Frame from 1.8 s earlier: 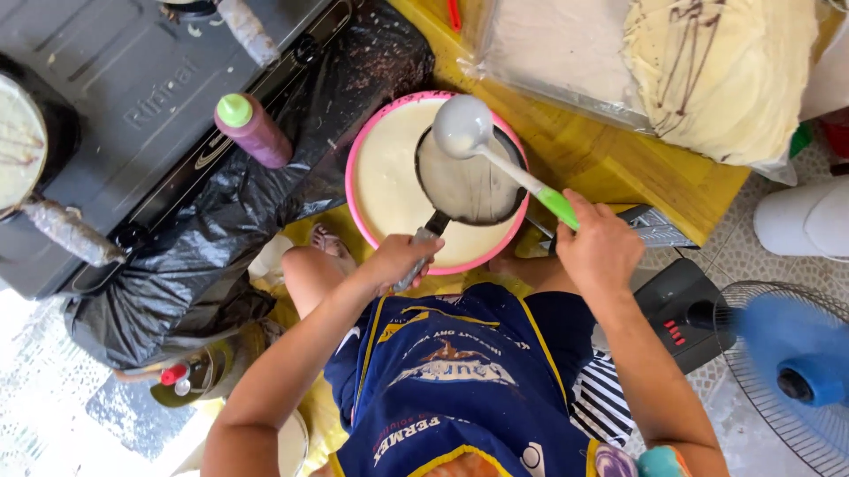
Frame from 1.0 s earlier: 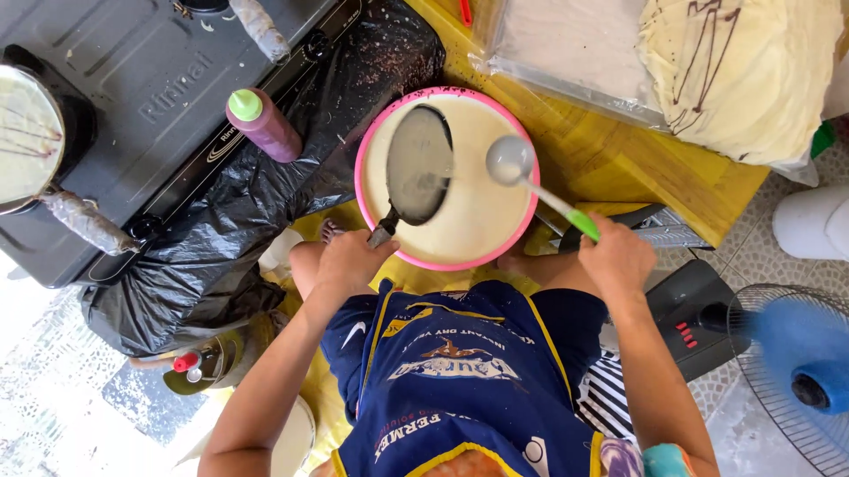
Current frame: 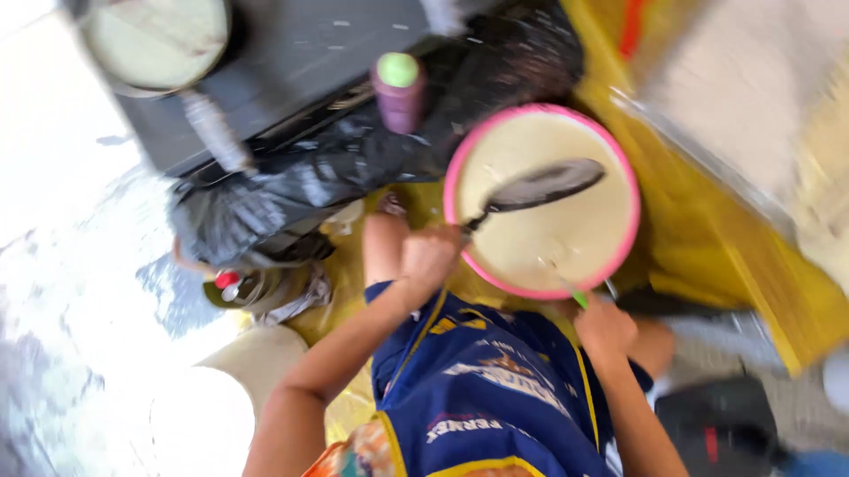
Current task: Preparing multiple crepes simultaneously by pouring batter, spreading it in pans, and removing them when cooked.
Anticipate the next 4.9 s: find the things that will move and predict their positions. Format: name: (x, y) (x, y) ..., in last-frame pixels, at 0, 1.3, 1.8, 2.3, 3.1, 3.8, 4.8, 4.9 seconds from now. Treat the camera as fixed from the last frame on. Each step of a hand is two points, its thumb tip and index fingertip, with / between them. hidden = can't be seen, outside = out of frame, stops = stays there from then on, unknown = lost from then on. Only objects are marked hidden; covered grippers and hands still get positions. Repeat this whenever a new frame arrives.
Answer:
black crepe pan with wrapped handle: (544, 186) (186, 32) hidden hidden hidden (167, 29) stops
black crepe pan with wrapped handle: (157, 37) (528, 6) outside outside (466, 14) (281, 161) (521, 202) (463, 182)
chocolate squeeze bottle with green cap: (398, 93) (398, 93) (398, 93) (398, 93) (401, 90) (404, 88) (637, 246) (600, 184)
left hand: (460, 242)/(449, 245) (205, 110)/(231, 133) unknown
right hand: (582, 309)/(583, 297) (576, 178)/(539, 151) (800, 290)/(802, 291) (827, 301)/outside (537, 223)/(502, 226) (378, 100)/(422, 59) (587, 249)/(625, 209) (559, 184)/(602, 141)

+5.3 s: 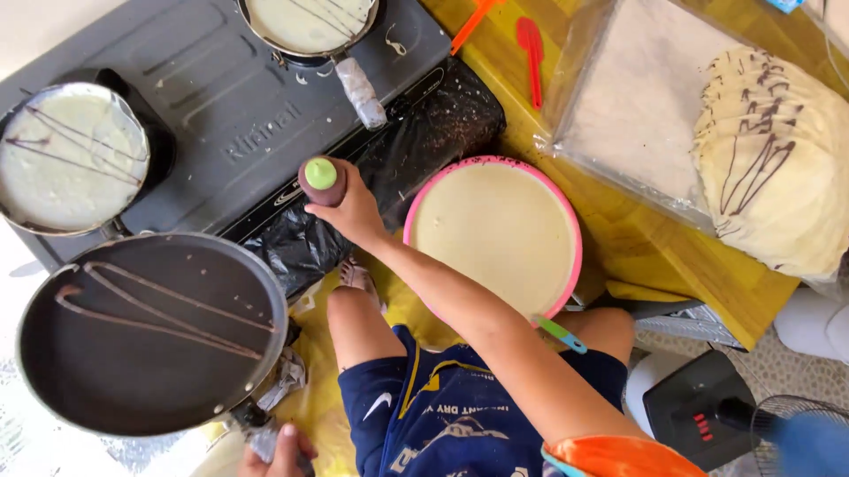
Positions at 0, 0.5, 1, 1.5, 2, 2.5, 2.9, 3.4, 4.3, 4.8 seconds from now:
black crepe pan with wrapped handle: (153, 334) (433, 281) (485, 271) (501, 255) (479, 239) (527, 226) (560, 278) (583, 269) (541, 269) (478, 232)
ladle with green handle: (554, 330) (547, 319) (601, 262) (564, 270) (562, 230) (564, 271) (571, 259) (594, 251) (582, 307) (555, 325)
left hand: (294, 425)/(309, 450) (415, 371)/(402, 400) (424, 330)/(403, 350) (446, 299)/(434, 319) (431, 293)/(435, 321) (489, 296)/(489, 320) (493, 327)/(478, 345) (508, 342)/(495, 358) (438, 307)/(413, 312) (440, 310)/(428, 336)
right hand: (310, 210)/(334, 160) (547, 322)/(552, 319) (643, 285)/(647, 284) (626, 317)/(623, 287) (625, 283)/(619, 256) (643, 332)/(628, 305) (620, 320)/(623, 289) (636, 322)/(645, 292) (614, 345)/(604, 322) (565, 336)/(561, 320)

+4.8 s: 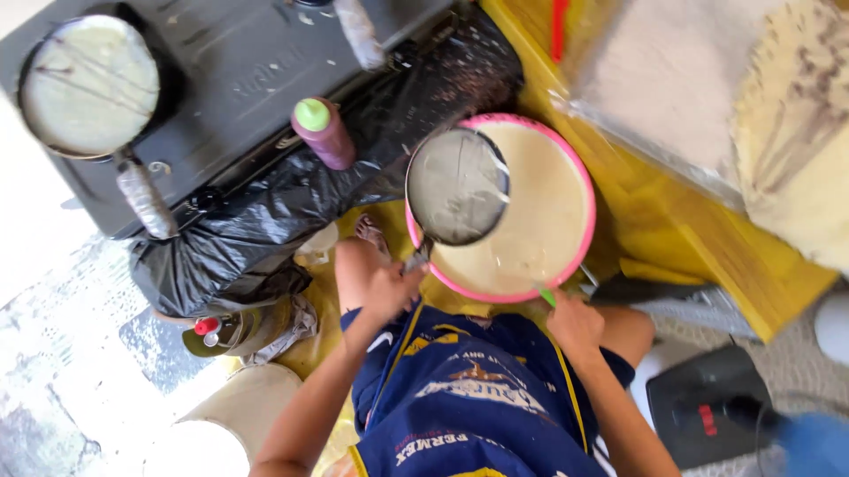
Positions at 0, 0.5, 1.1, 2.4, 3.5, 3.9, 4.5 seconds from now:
black crepe pan with wrapped handle: (458, 187) (445, 184) outside outside stops
black crepe pan with wrapped handle: outside outside outside (787, 93) (376, 221) (514, 247) (394, 196)
chocolate squeeze bottle with green cap: (324, 134) (324, 134) (324, 134) (324, 134) (496, 217) (563, 287) (528, 171)
left hand: (427, 268)/(414, 292) (429, 262)/(420, 284) (356, 4)/(367, 31) (537, 231)/(525, 188) (371, 318)/(358, 332) (472, 328)/(454, 333) (390, 308)/(383, 320)
right hand: (554, 306)/(553, 291) (379, 21)/(371, 41) (626, 124)/(593, 102) (686, 208)/(680, 206) (454, 229)/(484, 179) (546, 311)/(560, 267) (493, 185)/(529, 143)

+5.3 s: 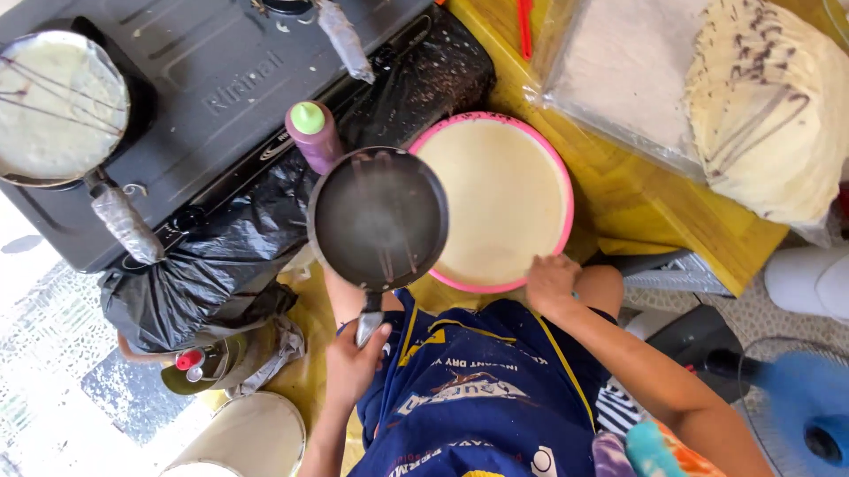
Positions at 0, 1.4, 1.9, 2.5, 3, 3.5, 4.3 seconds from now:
black crepe pan with wrapped handle: (378, 219) (446, 168) (459, 169) (510, 220) (529, 203) (546, 211) (527, 201)
ladle with green handle: (544, 265) (554, 193) (561, 202) (562, 216) (611, 200) (594, 191) (620, 196)
left hand: (384, 327)/(378, 342) (428, 239)/(421, 257) (460, 272)/(462, 284) (481, 261)/(465, 278) (491, 296)/(481, 304) (504, 315)/(495, 324) (474, 297)/(453, 304)
right hand: (530, 276)/(533, 260) (617, 244)/(607, 219) (641, 253)/(623, 230) (612, 271)/(616, 242) (675, 278)/(671, 248) (663, 263)/(652, 235) (640, 268)/(663, 249)

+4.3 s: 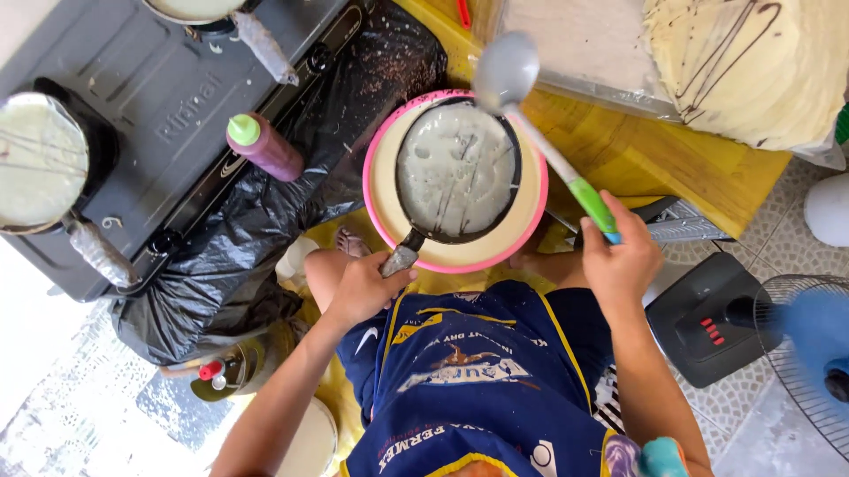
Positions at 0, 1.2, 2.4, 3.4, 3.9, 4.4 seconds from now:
black crepe pan with wrapped handle: (37, 162) (37, 162) (37, 162) (419, 116) (787, 59) (776, 31)
black crepe pan with wrapped handle: (458, 170) (452, 163) (396, 213) (19, 162) hidden hidden
ladle with green handle: (547, 148) (528, 216) hidden (526, 254) stops
left hand: (418, 272)/(400, 282) (380, 240)/(361, 233) (413, 301)/(408, 304) (93, 218)/(128, 220) unknown
right hand: (587, 220)/(603, 196) (575, 254)/(564, 237) (256, 275)/(262, 259) (506, 230)/(468, 209) (721, 187)/(784, 152) (754, 155)/(811, 106)

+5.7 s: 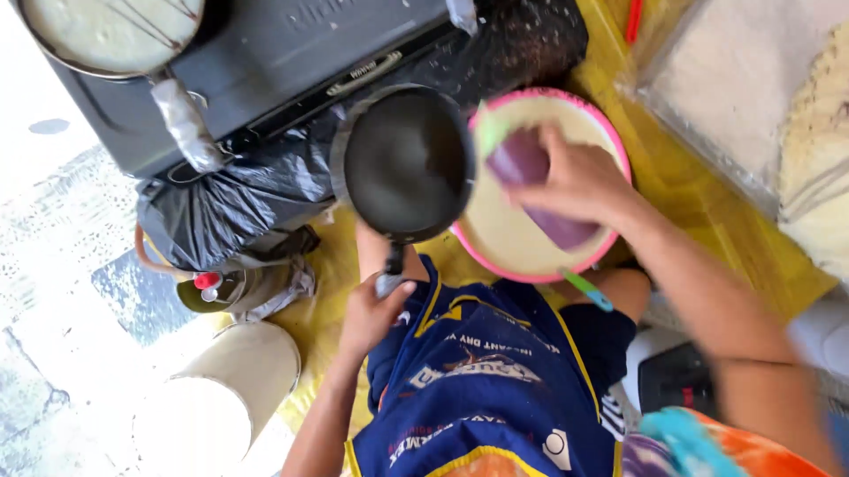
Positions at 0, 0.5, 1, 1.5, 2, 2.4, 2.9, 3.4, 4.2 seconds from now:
black crepe pan with wrapped handle: (405, 164) (547, 211) (319, 146) (305, 167) (503, 208) (527, 183) (542, 176) (534, 161) (602, 221)
ladle with green handle: (584, 288) (584, 288) (584, 288) (587, 273) (590, 258) (663, 239) (618, 227) (659, 184) (649, 225)
chocolate squeeze bottle with green cap: (537, 183) (612, 261) (505, 116) (367, 85) stops
left hand: (420, 285)/(404, 298) (505, 302)/(486, 308) (364, 285)/(358, 305) (359, 305)/(361, 323) (463, 289)/(445, 312) (470, 249)/(436, 252) (483, 228)/(468, 249) (475, 233)/(475, 262) (543, 263)/(522, 280)
right hand: (495, 206)/(532, 146) (594, 286)/(609, 243) (495, 143)/(518, 94) (454, 164)/(464, 134) (595, 263)/(595, 266) (706, 277)/(706, 268) (666, 289)/(664, 256) (697, 258)/(698, 224) (669, 298)/(680, 263)

